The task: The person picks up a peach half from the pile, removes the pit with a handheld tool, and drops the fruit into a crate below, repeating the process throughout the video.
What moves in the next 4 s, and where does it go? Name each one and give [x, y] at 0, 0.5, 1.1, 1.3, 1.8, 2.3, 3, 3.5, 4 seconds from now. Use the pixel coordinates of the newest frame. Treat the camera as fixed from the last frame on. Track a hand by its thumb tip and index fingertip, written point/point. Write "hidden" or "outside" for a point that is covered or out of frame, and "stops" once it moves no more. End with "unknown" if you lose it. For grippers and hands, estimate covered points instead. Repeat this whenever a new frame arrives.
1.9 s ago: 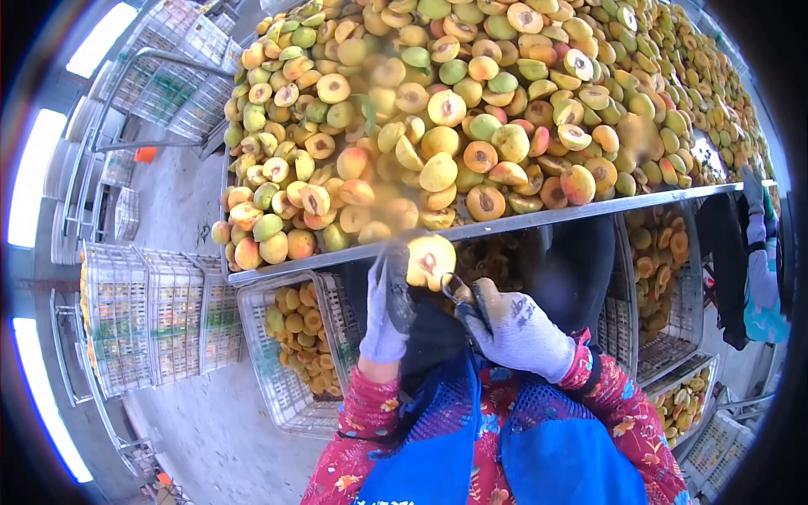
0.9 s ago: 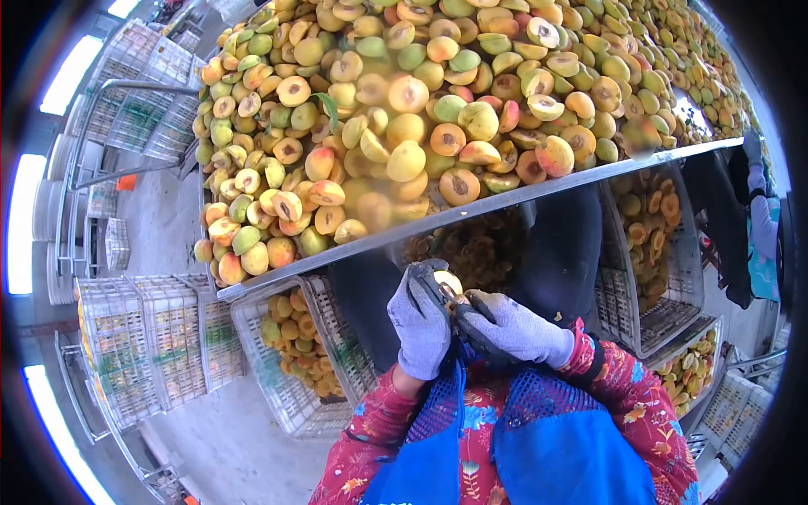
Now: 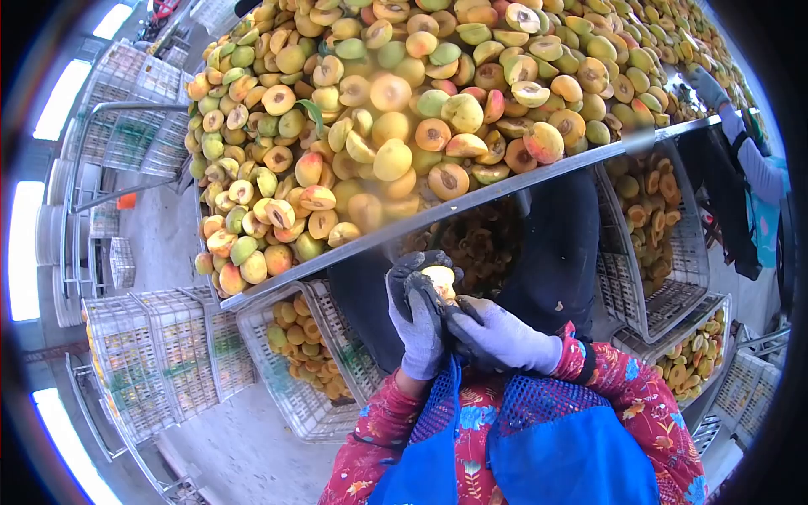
metal loop pitting tool: [453, 304] [457, 301] [455, 270] [467, 260] [434, 276] [445, 291] [457, 305] [469, 278] [469, 262]
yellow peach half: [365, 210] [365, 210] [365, 210] [364, 203] [414, 270] [431, 273] [454, 280] [314, 312] hidden
yellow peach half: [343, 234] [343, 234] [343, 234] [343, 234] [343, 234] [343, 234] [343, 234] [343, 234] [354, 209]
left hand: [414, 279]/[424, 259] [419, 264]/[442, 254] [325, 252]/[305, 227] [368, 222]/[372, 186] [383, 258]/[406, 247] [413, 276]/[410, 261] [438, 280]/[445, 262] [309, 310]/[295, 307] [370, 213]/[340, 191]
right hand: [448, 317]/[451, 320] [468, 291]/[468, 315] [462, 273]/[460, 297] [476, 267]/[469, 288] [442, 301]/[459, 285] [452, 310]/[457, 319] [466, 295]/[469, 328] [487, 268]/[469, 297] [478, 270]/[470, 295]

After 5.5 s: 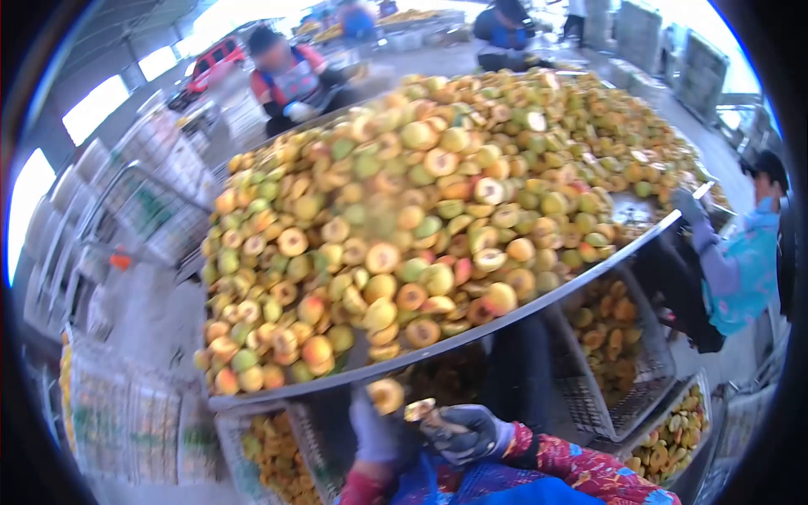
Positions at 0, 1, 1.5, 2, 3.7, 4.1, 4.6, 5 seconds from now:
metal loop pitting tool: [432, 418] [424, 408] [422, 395] [445, 384] [451, 395] [429, 405] [423, 405] [427, 411]
yellow peach half: hidden hidden [377, 373] [417, 394] hidden hidden hidden hidden
left hand: [357, 388]/[385, 386] [364, 350]/[337, 326] [357, 376]/[379, 365] [422, 399]/[424, 389] [405, 390]/[412, 375] [376, 383]/[411, 378] [388, 389]/[406, 382] [399, 395]/[408, 386]
right hand: [442, 410]/[436, 433] [432, 402]/[430, 415] [424, 406]/[416, 394] [426, 398]/[437, 389] [450, 415]/[450, 398] [433, 420]/[444, 412] [422, 426]/[432, 418] [422, 415]/[425, 435]

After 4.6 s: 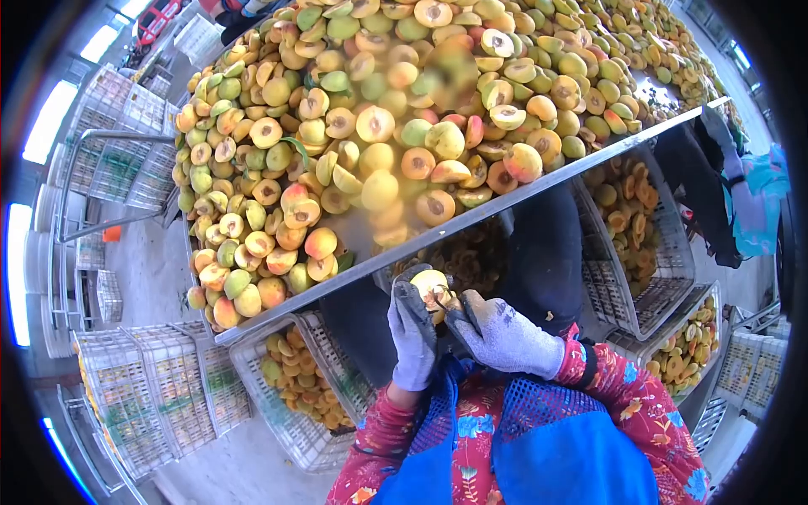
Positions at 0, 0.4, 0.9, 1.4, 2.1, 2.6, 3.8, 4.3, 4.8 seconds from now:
metal loop pitting tool: [449, 302] [456, 310] [450, 324] [458, 303] [426, 295] [434, 307] [518, 371] [478, 335] [479, 302]
yellow peach half: [431, 290] [437, 289] [433, 298] [260, 354] hidden hidden hidden hidden hidden
red-blushed peach half: [321, 242] [321, 242] [321, 242] [321, 242] [383, 275] [421, 299] [502, 325] hidden hidden
yellow peach half: [322, 266] [322, 266] [322, 266] [322, 266] [322, 266] [322, 266] [322, 266] [322, 266] [340, 249]
left hand: [403, 287]/[425, 274] [419, 293]/[429, 279] [425, 301]/[430, 278] [288, 341]/[261, 343] [342, 269]/[378, 257] [402, 288]/[415, 281] [489, 303]/[501, 297] [288, 363]/[270, 369] [343, 251]/[312, 237]
right hand: [451, 330]/[461, 318] [451, 316]/[457, 342] [458, 307]/[462, 338] [467, 288]/[457, 314] [436, 319]/[447, 305] [443, 331]/[458, 310] [517, 359]/[526, 378] [492, 337]/[470, 339] [487, 313]/[468, 311]

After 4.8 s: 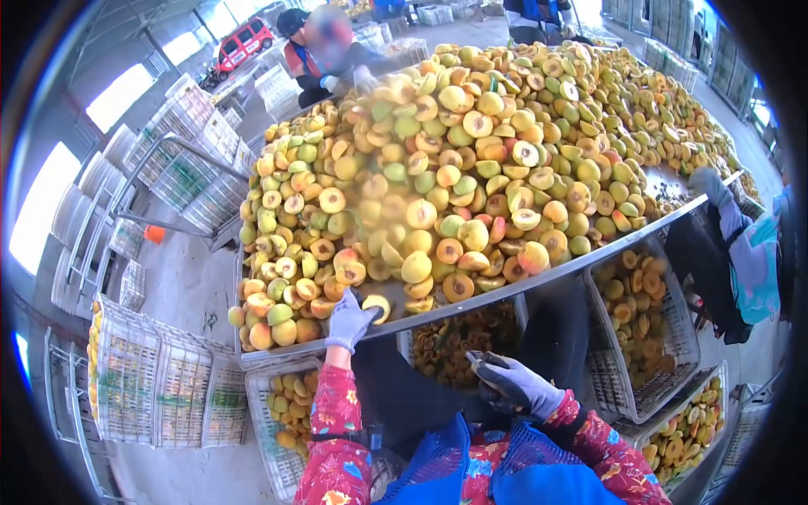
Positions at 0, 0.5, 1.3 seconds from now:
metal loop pitting tool: [477, 357] [440, 317] [416, 254]
yellow peach half: [375, 308] [411, 310] [409, 254]
left hand: [377, 309]/[354, 293] [401, 303]/[406, 291] [387, 258]/[381, 248]
right hand: [482, 365]/[468, 365] [444, 336]/[452, 323] [414, 263]/[432, 264]

